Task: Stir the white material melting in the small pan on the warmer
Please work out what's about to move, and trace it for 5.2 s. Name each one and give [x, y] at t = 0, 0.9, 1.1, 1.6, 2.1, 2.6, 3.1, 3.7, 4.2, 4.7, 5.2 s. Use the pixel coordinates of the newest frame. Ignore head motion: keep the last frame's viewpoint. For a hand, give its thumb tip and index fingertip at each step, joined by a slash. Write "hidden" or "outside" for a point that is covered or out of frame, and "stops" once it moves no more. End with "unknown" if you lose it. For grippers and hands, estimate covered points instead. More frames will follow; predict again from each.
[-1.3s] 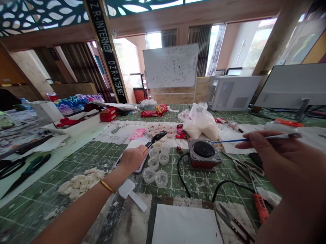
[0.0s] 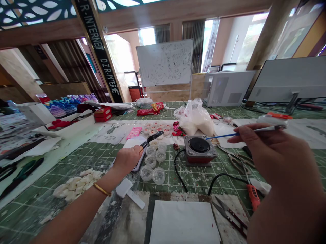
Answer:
thin blue brush: [246, 133] [245, 133] [245, 133] [244, 133] [244, 134] [244, 133] [242, 133] [242, 133] [241, 132] [239, 173] [238, 206]

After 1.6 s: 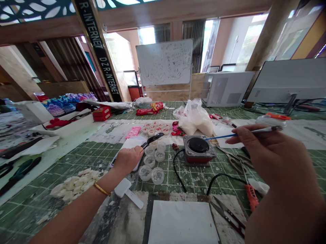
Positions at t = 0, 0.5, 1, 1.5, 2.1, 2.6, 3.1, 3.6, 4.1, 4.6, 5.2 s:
thin blue brush: [243, 134] [243, 134] [243, 134] [242, 134] [241, 134] [240, 132] [238, 174] [236, 206] [238, 214] stops
crumpled white tissue: [259, 186] [259, 186] [259, 186] [259, 186] [259, 186] [259, 186] [259, 186] [259, 186] [260, 188] [223, 160] [193, 137]

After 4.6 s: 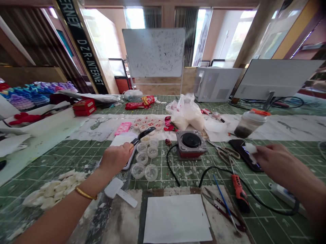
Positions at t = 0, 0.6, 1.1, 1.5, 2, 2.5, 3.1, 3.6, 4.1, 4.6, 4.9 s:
crumpled white tissue: [215, 156] [186, 133] [192, 137] [193, 136] [197, 137] [194, 140] [183, 137] [186, 135] [191, 132] [200, 134] [202, 135]

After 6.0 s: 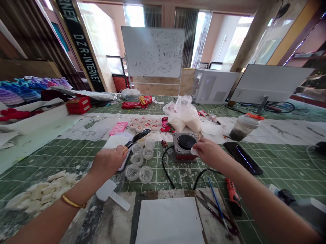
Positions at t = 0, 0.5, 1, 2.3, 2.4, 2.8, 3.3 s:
small black pan with wooden handle: [140, 136] [139, 136] [139, 136] [139, 136] [138, 136] [137, 135] [146, 139]
crumpled white tissue: [194, 150] [193, 151] [194, 152] [194, 148] [188, 149] [196, 149] [209, 167]
left hand: [127, 151]/[119, 154] [125, 151]/[118, 154] [126, 151]/[119, 154] [125, 151]/[118, 154] [124, 151]/[117, 154] [124, 148]/[119, 154] [138, 168]/[138, 177]
right hand: [197, 148]/[194, 153] [196, 151]/[195, 155] [196, 150]/[195, 156] [195, 149]/[187, 139] [192, 150]/[184, 141] [199, 150]/[200, 143] [212, 165]/[212, 161]

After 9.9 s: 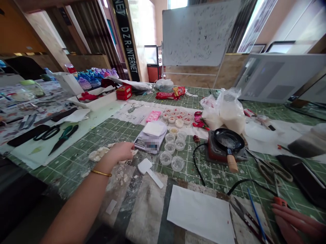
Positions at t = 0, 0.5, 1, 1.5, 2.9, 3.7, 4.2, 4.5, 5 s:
thin blue brush: [257, 217] [257, 217] [257, 217] [257, 217] outside [254, 132] [251, 137] [250, 137] [252, 143]
clump of white wax flakes: [130, 155] [189, 125] [229, 141] [229, 140] [229, 140] [229, 140] [229, 137] [230, 137] [232, 140]
left hand: [130, 156]/[133, 151] [188, 132]/[191, 126] [237, 138]/[232, 134] [197, 133]/[190, 132] [227, 173]/[214, 174] [224, 152]/[216, 156] [223, 143]/[211, 152] [222, 145]/[211, 153] [221, 147]/[211, 153]

